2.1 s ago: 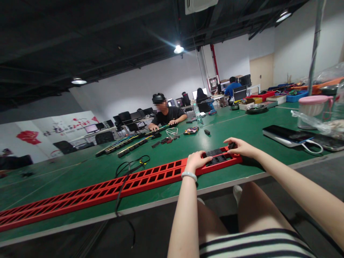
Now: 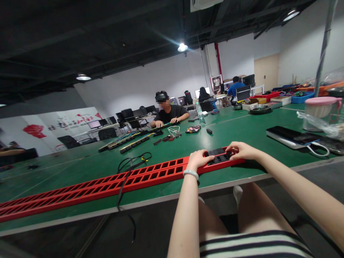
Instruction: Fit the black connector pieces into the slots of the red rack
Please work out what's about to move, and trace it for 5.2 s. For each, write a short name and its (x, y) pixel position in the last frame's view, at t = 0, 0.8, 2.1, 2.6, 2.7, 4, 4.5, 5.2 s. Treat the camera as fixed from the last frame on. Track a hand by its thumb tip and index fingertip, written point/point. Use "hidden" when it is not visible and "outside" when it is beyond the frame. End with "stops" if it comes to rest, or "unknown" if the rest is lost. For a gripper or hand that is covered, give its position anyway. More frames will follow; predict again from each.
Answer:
right hand: (231, 160)/(227, 152) (231, 161)/(227, 155) (231, 160)/(226, 154) (231, 161)/(228, 156) (231, 160)/(228, 156) (209, 160)/(212, 157) (210, 159)/(213, 155) (207, 155)/(213, 152)

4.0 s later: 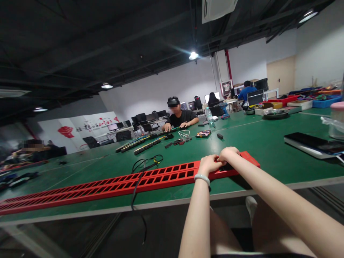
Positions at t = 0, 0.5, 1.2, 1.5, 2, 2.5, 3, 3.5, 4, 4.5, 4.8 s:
right hand: (221, 164)/(224, 162) (223, 163)/(225, 160) (219, 159)/(225, 156) (218, 158)/(226, 156) (218, 157)/(225, 155) (218, 158)/(225, 155) (222, 155)/(226, 154) (216, 147)/(223, 145) (218, 153)/(225, 149) stops

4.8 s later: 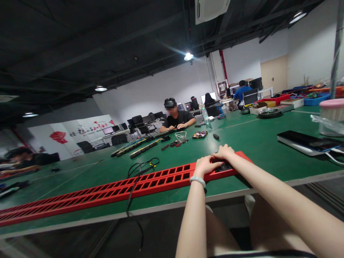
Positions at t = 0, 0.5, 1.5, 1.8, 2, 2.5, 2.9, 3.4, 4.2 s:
right hand: (212, 155)/(221, 149) (219, 140)/(225, 142) unknown

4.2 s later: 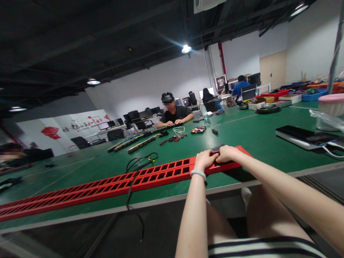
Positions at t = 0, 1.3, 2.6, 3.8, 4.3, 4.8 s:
black connector piece: hidden hidden hidden hidden (218, 156) (222, 142)
left hand: (218, 154)/(215, 155) (218, 154)/(215, 155) (230, 163)/(228, 156) (233, 160)/(230, 162) (224, 154)/(226, 156) (226, 139)/(227, 139)
right hand: (218, 160)/(221, 156) (218, 157)/(222, 158) (231, 142)/(229, 141) (231, 141)/(231, 141) (228, 136)/(231, 140) (229, 138)/(232, 138)

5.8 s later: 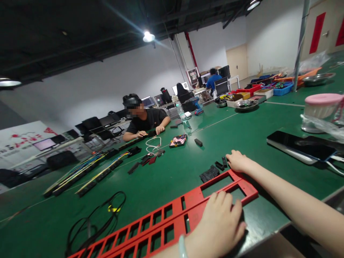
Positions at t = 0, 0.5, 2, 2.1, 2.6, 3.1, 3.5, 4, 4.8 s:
black connector piece: hidden hidden (202, 173) (203, 173) (204, 171) (206, 177) (207, 181) (207, 185) (206, 186)
left hand: (246, 224)/(240, 201) (231, 221)/(243, 206) (232, 211)/(235, 197) (232, 211)/(235, 197) (232, 212)/(236, 198) (232, 213)/(236, 198) (230, 214)/(234, 198) (218, 208)/(219, 197) (218, 208)/(218, 200)
right hand: (228, 161)/(228, 160) (213, 173)/(204, 167) (206, 183)/(200, 180) (207, 182)/(200, 180) (207, 180)/(201, 179) (209, 181)/(202, 177) (210, 186)/(202, 176) (210, 189)/(201, 180) (209, 191)/(200, 183)

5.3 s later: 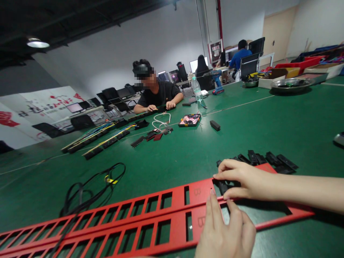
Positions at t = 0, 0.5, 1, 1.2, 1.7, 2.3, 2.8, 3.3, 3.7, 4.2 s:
right hand: (226, 199)/(214, 181) (225, 195)/(214, 182) (226, 195)/(215, 185) (227, 194)/(215, 185) (230, 197)/(216, 184) (231, 198)/(223, 194) (230, 189)/(221, 190) (224, 178)/(224, 177) (223, 180)/(222, 178) (223, 180)/(216, 175)

